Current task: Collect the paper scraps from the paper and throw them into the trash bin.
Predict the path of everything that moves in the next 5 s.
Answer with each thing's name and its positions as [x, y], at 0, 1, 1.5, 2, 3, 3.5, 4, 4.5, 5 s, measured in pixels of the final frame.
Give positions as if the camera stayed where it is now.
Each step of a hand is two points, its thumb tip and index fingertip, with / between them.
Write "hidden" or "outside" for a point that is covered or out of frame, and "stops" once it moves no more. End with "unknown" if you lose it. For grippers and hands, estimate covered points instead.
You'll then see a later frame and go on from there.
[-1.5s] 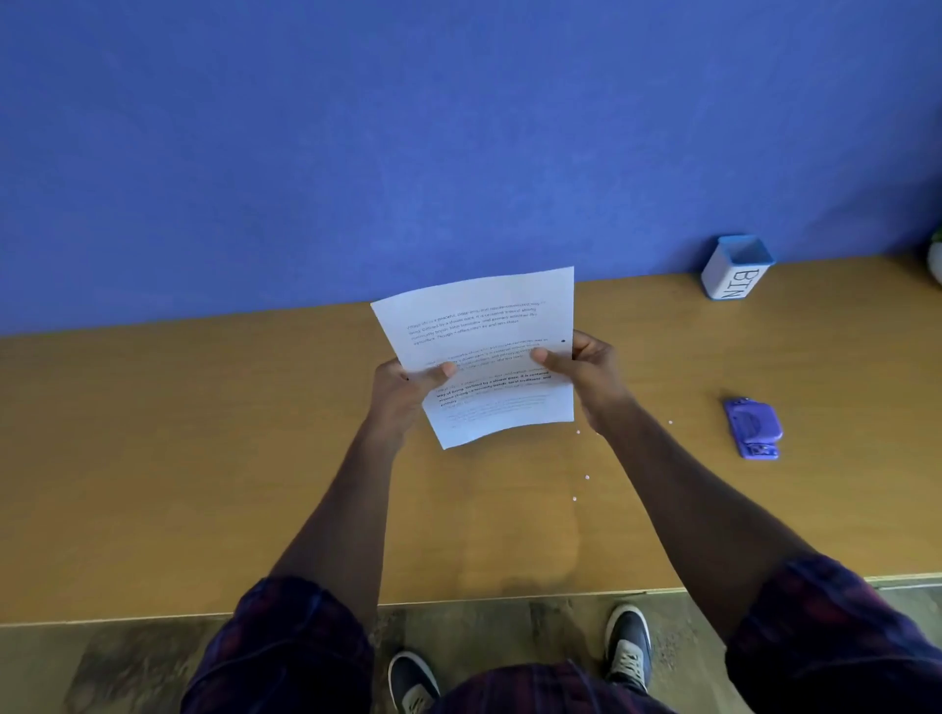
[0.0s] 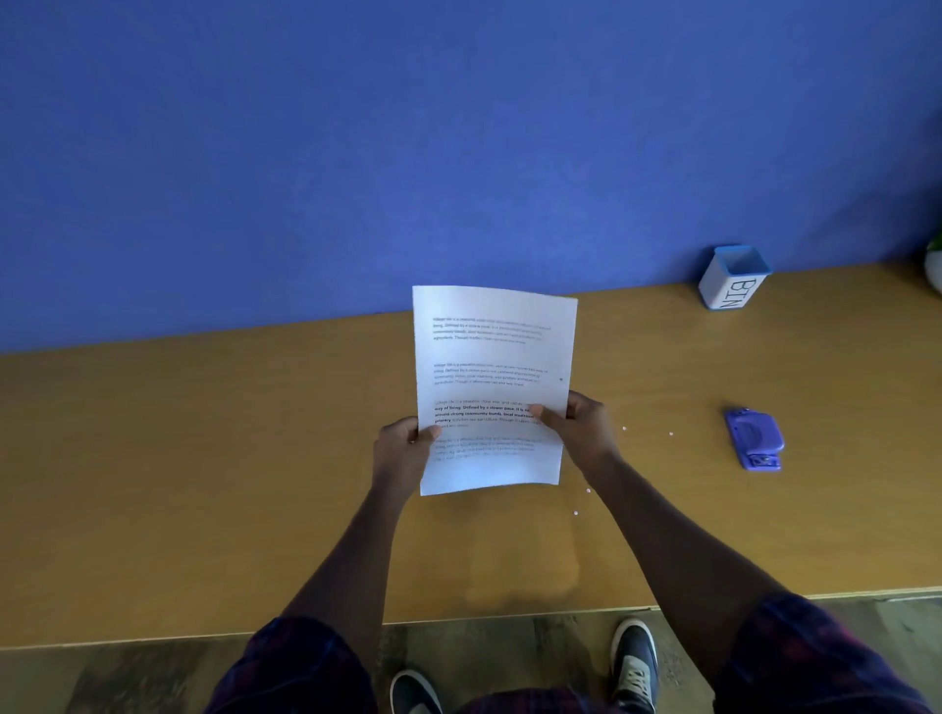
printed white paper sheet: [492, 390] [434, 394] [429, 373] stops
left hand: [432, 430]/[430, 445] [381, 438]/[389, 431] [373, 420]/[376, 426] [365, 431]/[371, 431] [479, 454]/[481, 455] [573, 508]/[573, 501] [577, 511]/[576, 503] [571, 503]/[576, 500] [567, 524]/[573, 496]
right hand: [533, 411]/[535, 406] [489, 424]/[490, 432] [486, 413]/[483, 412] [481, 421]/[484, 421] [563, 437]/[564, 436] [613, 496]/[607, 490] [596, 493]/[590, 493] [597, 500]/[590, 502] [597, 504]/[594, 502]

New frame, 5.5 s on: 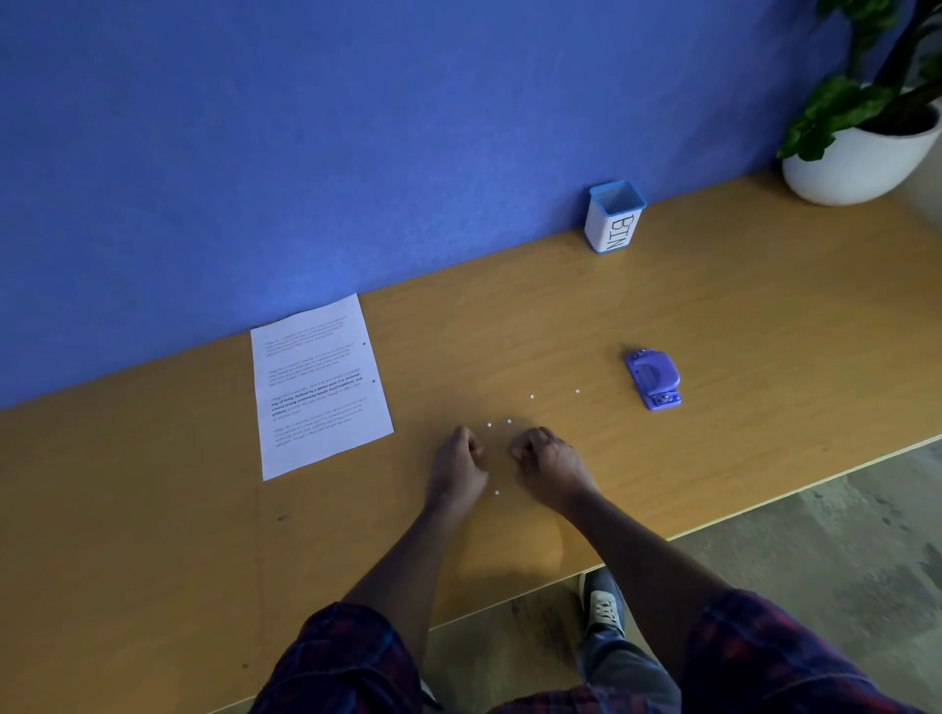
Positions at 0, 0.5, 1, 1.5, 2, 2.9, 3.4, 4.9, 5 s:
left hand: [471, 464]/[477, 454] [494, 485]/[491, 483] [485, 490]/[484, 491] [484, 484]/[491, 476] [486, 445]/[483, 433] [581, 195]/[579, 188] [601, 185]/[599, 178] [537, 402]/[529, 383] [536, 400]/[530, 385]
right hand: [525, 453]/[520, 454] [518, 450]/[519, 452] [518, 452]/[518, 453] [519, 453]/[518, 454] [539, 426]/[535, 427] [617, 199]/[621, 200] [636, 184]/[631, 176] [587, 400]/[586, 389] [584, 401]/[585, 389]

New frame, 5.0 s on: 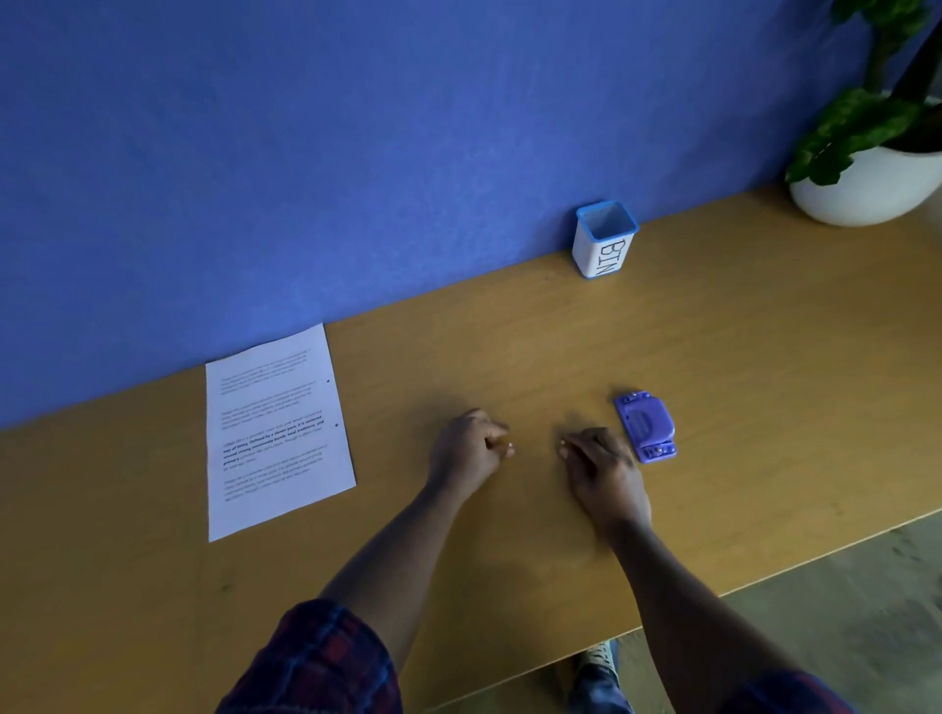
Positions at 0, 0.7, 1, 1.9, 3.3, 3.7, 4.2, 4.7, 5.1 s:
left hand: [514, 451]/[508, 432] [494, 450]/[508, 447] [501, 440]/[507, 435] [494, 441]/[498, 440] [510, 451]/[504, 428] [507, 452]/[504, 427] [505, 461]/[504, 424] [509, 449]/[503, 422] [490, 415]/[488, 413]

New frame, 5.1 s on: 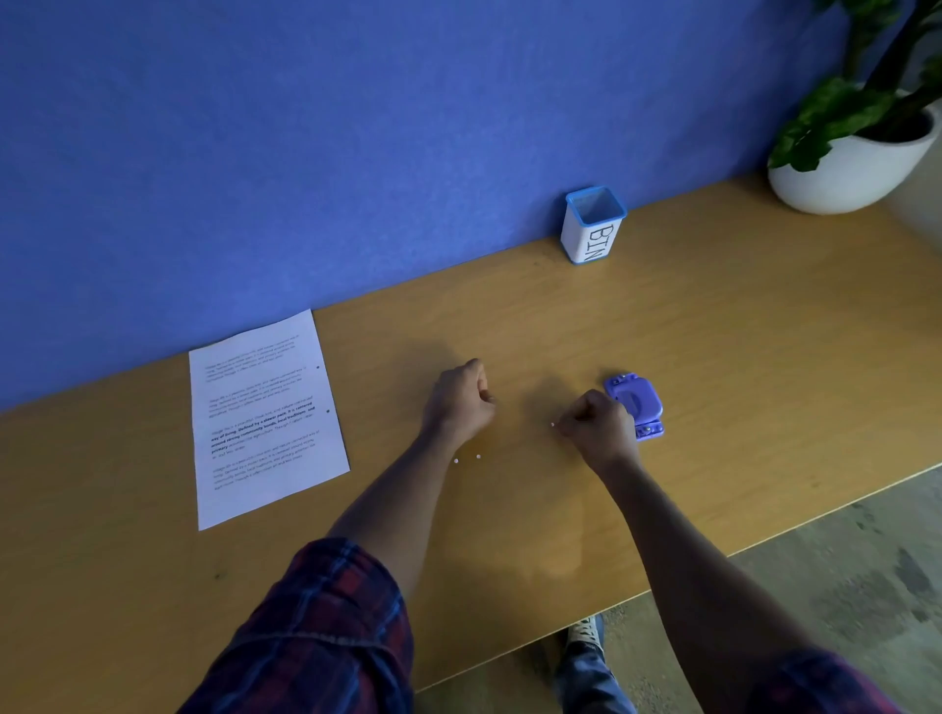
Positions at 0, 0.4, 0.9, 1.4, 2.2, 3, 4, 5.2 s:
left hand: [484, 398]/[482, 396] [494, 410]/[500, 409] [499, 414]/[498, 413] [500, 421]/[500, 423] [525, 368]/[529, 366] [582, 176]/[599, 171] [593, 185]/[598, 187] [438, 466]/[444, 457]
right hand: [566, 424]/[570, 423] [556, 431]/[556, 426] [565, 435]/[559, 429] [558, 432]/[559, 430] [586, 364]/[579, 365] [642, 184]/[647, 178] [628, 182]/[621, 177] [528, 463]/[506, 443]

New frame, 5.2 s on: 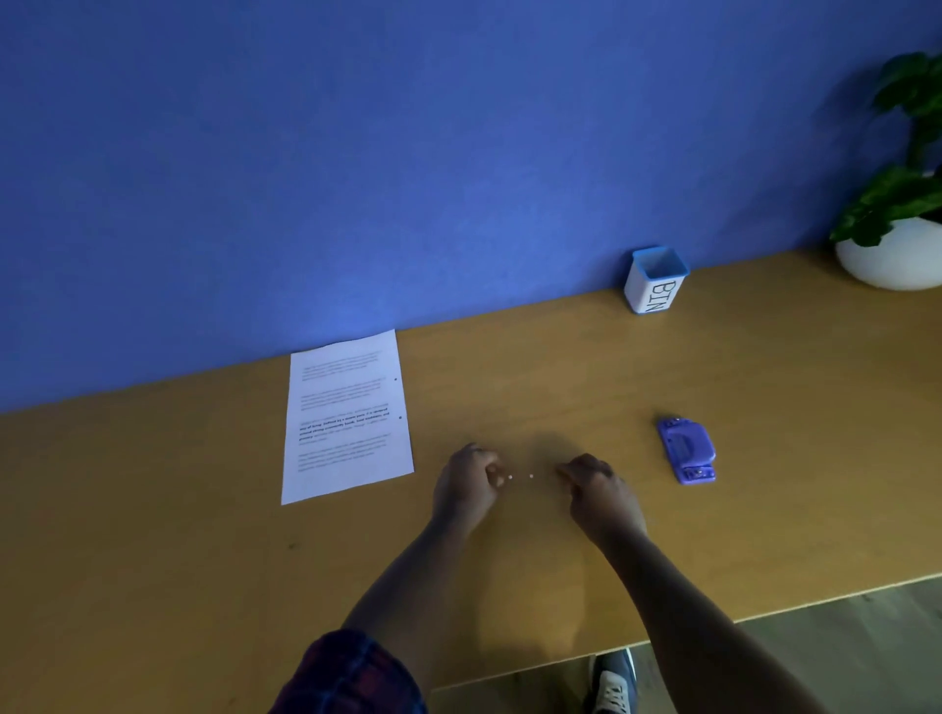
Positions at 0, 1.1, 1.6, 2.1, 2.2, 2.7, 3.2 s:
left hand: [496, 478]/[501, 470] [512, 470]/[508, 471] [502, 477]/[506, 462] [520, 398]/[518, 398] [535, 364]/[539, 364] [623, 258]/[636, 258] [649, 257]/[653, 255]
right hand: [580, 487]/[559, 467] [537, 487]/[535, 486] [533, 478]/[536, 474] [608, 410]/[600, 407] [623, 375]/[617, 373] [675, 277]/[676, 275] [679, 266]/[667, 257]

